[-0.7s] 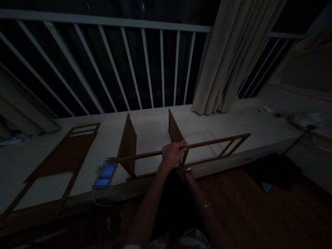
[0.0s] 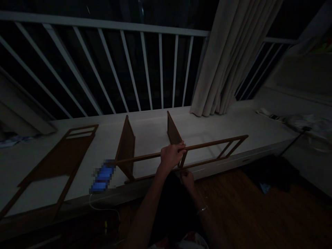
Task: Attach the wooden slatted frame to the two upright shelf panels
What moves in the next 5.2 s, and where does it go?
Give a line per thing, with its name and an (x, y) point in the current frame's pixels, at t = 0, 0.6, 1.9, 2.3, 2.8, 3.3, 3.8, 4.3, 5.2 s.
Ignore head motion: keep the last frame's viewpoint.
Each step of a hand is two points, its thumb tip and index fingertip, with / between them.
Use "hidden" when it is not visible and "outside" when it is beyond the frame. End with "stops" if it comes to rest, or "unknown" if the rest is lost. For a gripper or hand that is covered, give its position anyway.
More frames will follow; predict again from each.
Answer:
small metal hex key: (183, 174) (182, 174) (182, 172) (181, 174) (181, 174) (180, 173) (185, 174) (190, 175) (190, 153)
right hand: (182, 173)/(181, 173) (183, 173)/(181, 173) (182, 169)/(180, 174) (182, 169)/(180, 175) (183, 169)/(179, 175) (182, 171)/(181, 175) (186, 182)/(185, 187) (192, 175)/(190, 173) (193, 154)/(193, 151)

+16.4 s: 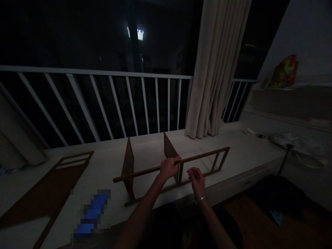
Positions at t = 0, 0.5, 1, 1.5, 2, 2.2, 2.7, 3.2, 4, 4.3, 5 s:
small metal hex key: (189, 172) (181, 170) stops
right hand: (191, 172)/(191, 171) (183, 172)/(184, 170) (183, 173)/(183, 172) (183, 172)/(182, 171) (183, 172)/(183, 171) (183, 172)/(183, 170) (185, 169)/(181, 170) (185, 171)/(181, 172) stops

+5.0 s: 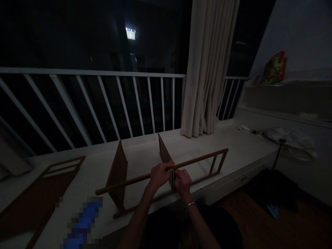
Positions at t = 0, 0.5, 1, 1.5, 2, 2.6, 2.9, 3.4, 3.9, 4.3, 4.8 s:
right hand: (178, 174)/(174, 173) (175, 175)/(172, 174) (178, 174)/(175, 175) (177, 173)/(173, 174) (177, 174)/(174, 174) (176, 173)/(175, 175) (177, 172)/(174, 174) (176, 172)/(173, 174) (177, 174)/(176, 181) (176, 171)/(175, 172) (177, 169)/(173, 173)

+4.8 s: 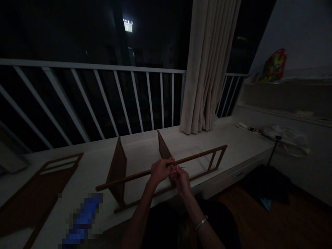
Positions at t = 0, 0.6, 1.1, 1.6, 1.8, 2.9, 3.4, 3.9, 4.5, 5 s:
wooden slatted frame: (175, 173) (174, 172) (174, 174) (175, 174) (176, 174) (178, 182) stops
small metal hex key: (179, 167) (173, 168) (179, 179) (185, 194) (180, 195) (179, 202) (179, 200) hidden hidden hidden
left hand: (173, 166)/(176, 160) (172, 166)/(175, 160) (172, 166)/(175, 160) (173, 167)/(176, 160) (174, 166)/(176, 160) (176, 175)/(179, 169) stops
right hand: (178, 165)/(174, 169) (177, 165)/(177, 171) (180, 177)/(180, 184) (187, 194)/(184, 199) (181, 194)/(179, 197) (181, 202)/(179, 202) (178, 199)/(178, 201) (175, 192)/(178, 193) (175, 192)/(177, 192) (182, 195)/(181, 194)

